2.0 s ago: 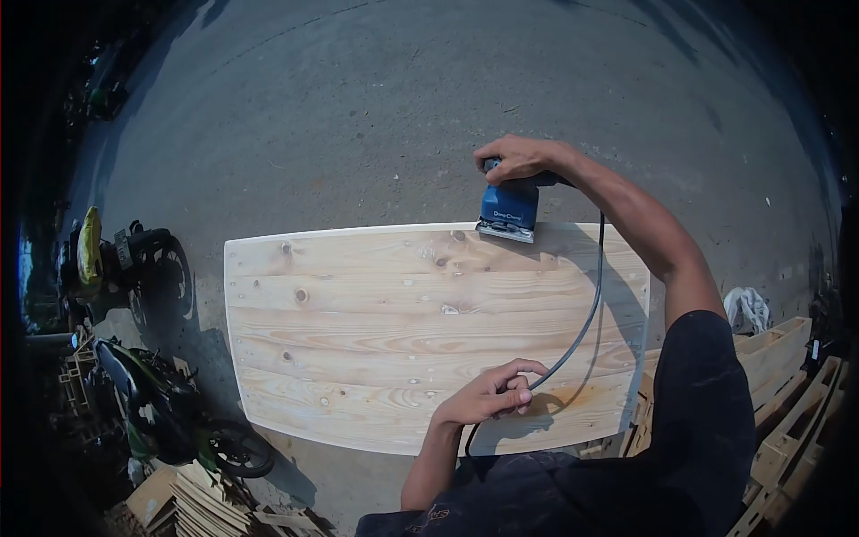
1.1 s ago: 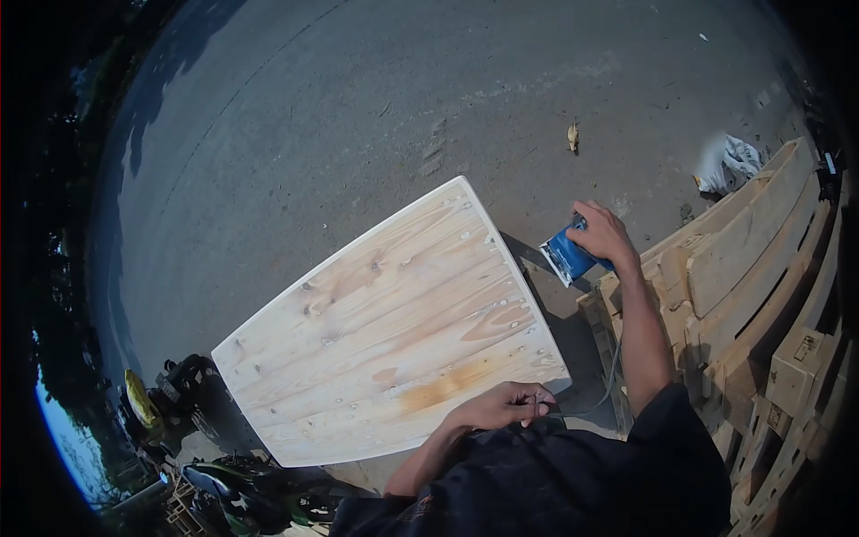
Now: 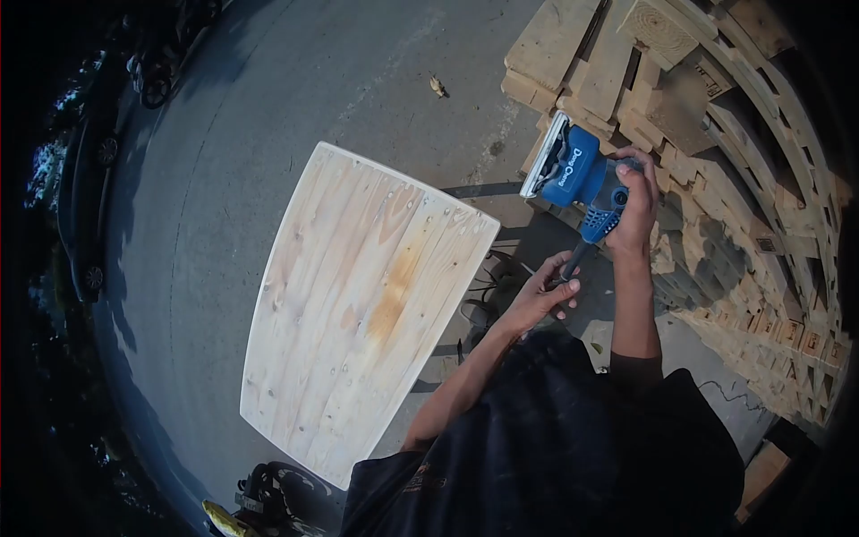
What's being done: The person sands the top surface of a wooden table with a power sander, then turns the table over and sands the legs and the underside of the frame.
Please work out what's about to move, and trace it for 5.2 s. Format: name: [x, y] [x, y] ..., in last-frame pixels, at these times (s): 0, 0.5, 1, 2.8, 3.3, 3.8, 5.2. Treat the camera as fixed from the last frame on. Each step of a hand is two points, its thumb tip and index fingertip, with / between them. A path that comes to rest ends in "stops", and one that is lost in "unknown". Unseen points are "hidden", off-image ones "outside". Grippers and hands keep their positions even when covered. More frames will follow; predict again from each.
blue power sander: [570, 166] [568, 266] [527, 256] hidden hidden [474, 335] [460, 355]
black power cord: [560, 279] [568, 344] [489, 300] stops
left hand: [577, 283]/[575, 261] [576, 351]/[563, 341] [494, 366]/[483, 346] unknown
right hand: [621, 166]/[618, 155] [599, 256]/[593, 259] [548, 254]/[550, 247] unknown

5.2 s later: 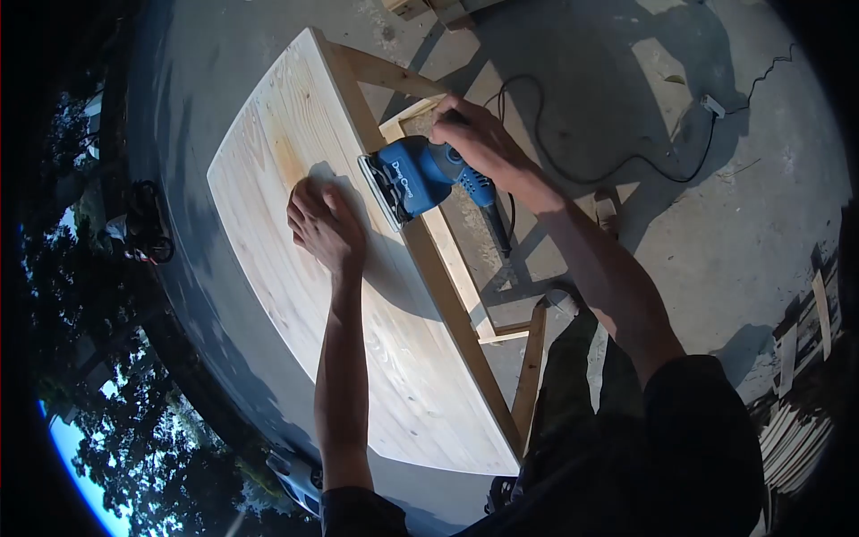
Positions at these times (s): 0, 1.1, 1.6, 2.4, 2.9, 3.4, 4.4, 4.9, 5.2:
blue power sander: [413, 176] [484, 336] [495, 368] [508, 408] [527, 438] [531, 445] [544, 471] [507, 406] [565, 387]
left hand: [332, 186]/[307, 184] [406, 324]/[392, 306] [389, 275]/[379, 267] [443, 394]/[433, 376] [444, 383]/[429, 363] [436, 378]/[424, 358] [440, 379]/[423, 357] [436, 379]/[422, 359] [441, 380]/[428, 361]
right hand: [430, 134]/[439, 128] [501, 303]/[500, 300] [547, 406]/[543, 393] [529, 392]/[530, 380] [542, 425]/[544, 415] [544, 434]/[546, 421] [553, 462]/[555, 450] [524, 394]/[523, 371] [591, 377]/[589, 362]

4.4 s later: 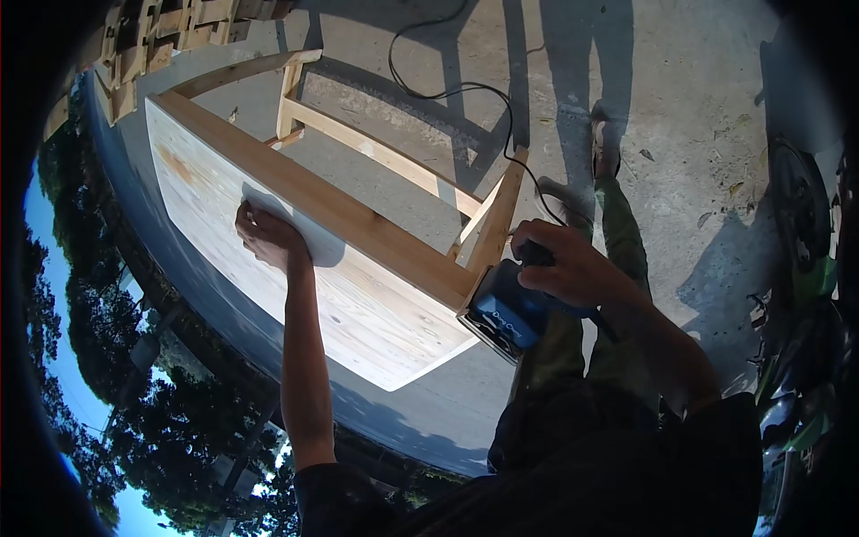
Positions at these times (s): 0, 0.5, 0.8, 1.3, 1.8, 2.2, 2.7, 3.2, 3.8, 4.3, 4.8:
blue power sander: [514, 305] [303, 185] [338, 103] [601, 101] outside [171, 42] [210, 38] [260, 38] [334, 71] [403, 178] [423, 177]
left hand: [253, 207]/[248, 202] [252, 211]/[246, 204] [254, 208]/[246, 200] [251, 213]/[237, 204] [231, 173]/[221, 176] outside/[201, 12] outside/[236, 1] outside/[283, 1] [432, 94]/[455, 120] [470, 217]/[520, 242] [483, 222]/[515, 240]
right hand: [515, 277]/[511, 251] [274, 145]/[284, 130] [332, 59]/[341, 55] [642, 39]/[627, 38] outside [151, 14]/[172, 16] [177, 39]/[191, 38] [242, 29]/[250, 23] [312, 78]/[297, 91] [395, 178]/[396, 198] [421, 181]/[420, 198]

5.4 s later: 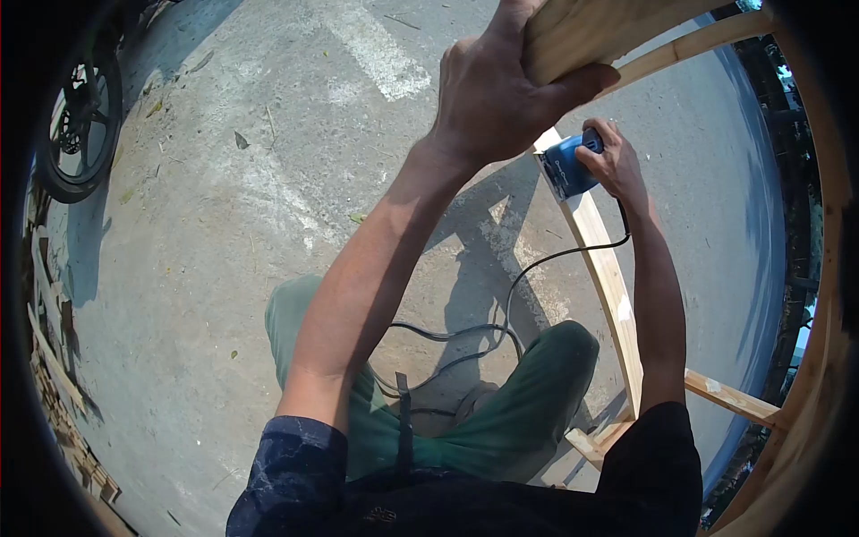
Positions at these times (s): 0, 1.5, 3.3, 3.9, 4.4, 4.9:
blue power sander: [570, 164] [500, 153] hidden hidden [548, 121] [599, 238]
left hand: [606, 71]/[540, 37] [521, 234]/[487, 204] unknown
right hand: [579, 151]/[587, 130] [491, 100]/[499, 80] unknown

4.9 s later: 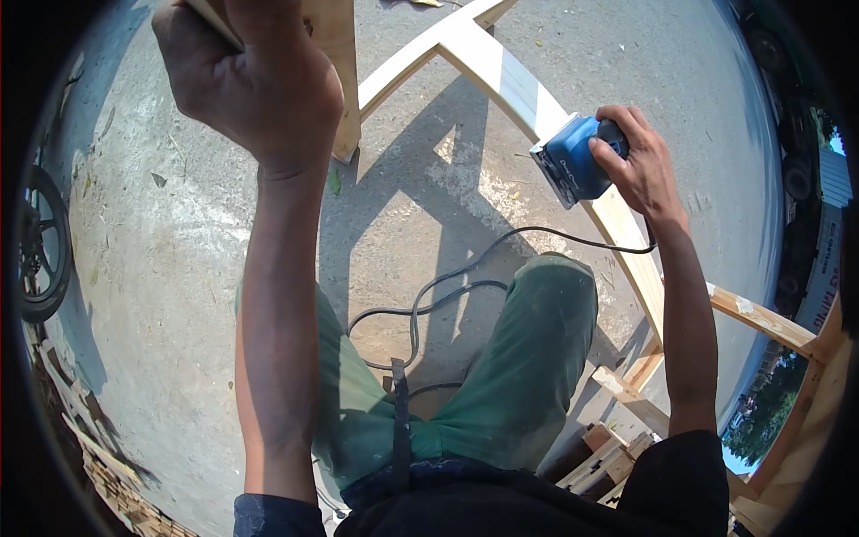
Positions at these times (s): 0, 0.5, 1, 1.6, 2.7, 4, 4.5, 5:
blue power sander: [577, 158] [523, 86] [607, 193] [623, 200] [663, 280] [639, 249] [666, 317] [653, 309]
black power cord: [510, 235] [510, 235] [510, 235] [510, 235] [510, 235] [599, 384] [596, 401] [587, 392]
left hand: outside outside outside outside [453, 165]/[406, 72] [577, 394]/[581, 384] [574, 412]/[579, 399] [567, 400]/[569, 387]
right hand: [590, 141]/[596, 116] [528, 52]/[530, 26] [623, 182]/[628, 157] [634, 196]/[640, 167] [674, 284]/[680, 268] [648, 235]/[662, 212] [673, 308]/[684, 292] [671, 294]/[678, 277]

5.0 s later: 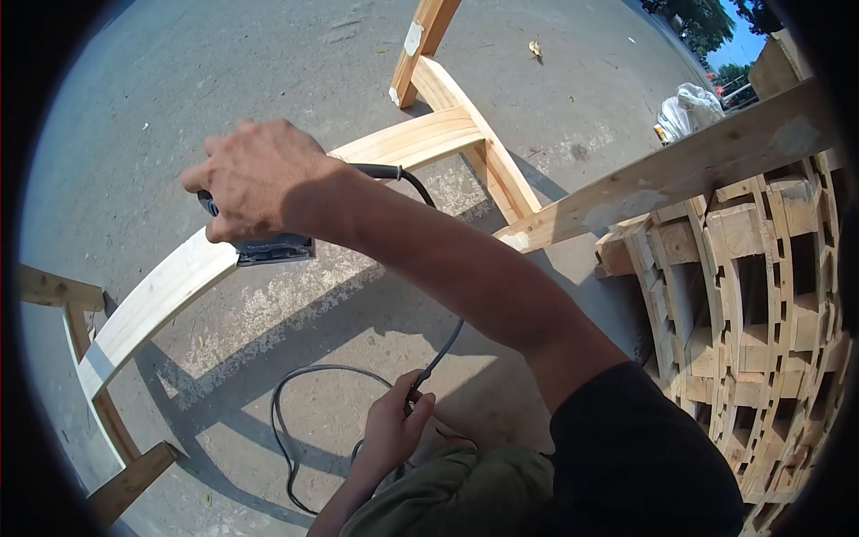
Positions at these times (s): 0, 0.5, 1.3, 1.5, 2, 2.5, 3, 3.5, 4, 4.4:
blue power sander: [268, 243] [452, 118] [484, 115] [443, 137] [425, 122] [153, 290] [262, 196] [371, 149] [288, 202] [443, 130]
black power cord: [440, 356] [472, 340] [465, 344] [469, 344] [439, 366] [255, 419] [417, 399] [441, 379] [435, 365] [458, 363]
left hand: [430, 399]/[422, 376] [442, 395]/[433, 369] [443, 396]/[433, 370] [443, 395]/[433, 369] [430, 409]/[417, 381] [401, 438]/[390, 415] [411, 432]/[393, 395] [428, 418]/[413, 379] [416, 414]/[404, 381] [432, 414]/[420, 377]
right hand: [222, 222]/[219, 189] [434, 81]/[441, 54] [473, 83]/[481, 61] [433, 90]/[445, 62] [407, 77]/[422, 58] [107, 264]/[114, 215] [218, 158]/[235, 117] [341, 100]/[365, 70] [253, 151]/[268, 112] [432, 84]/[442, 64]

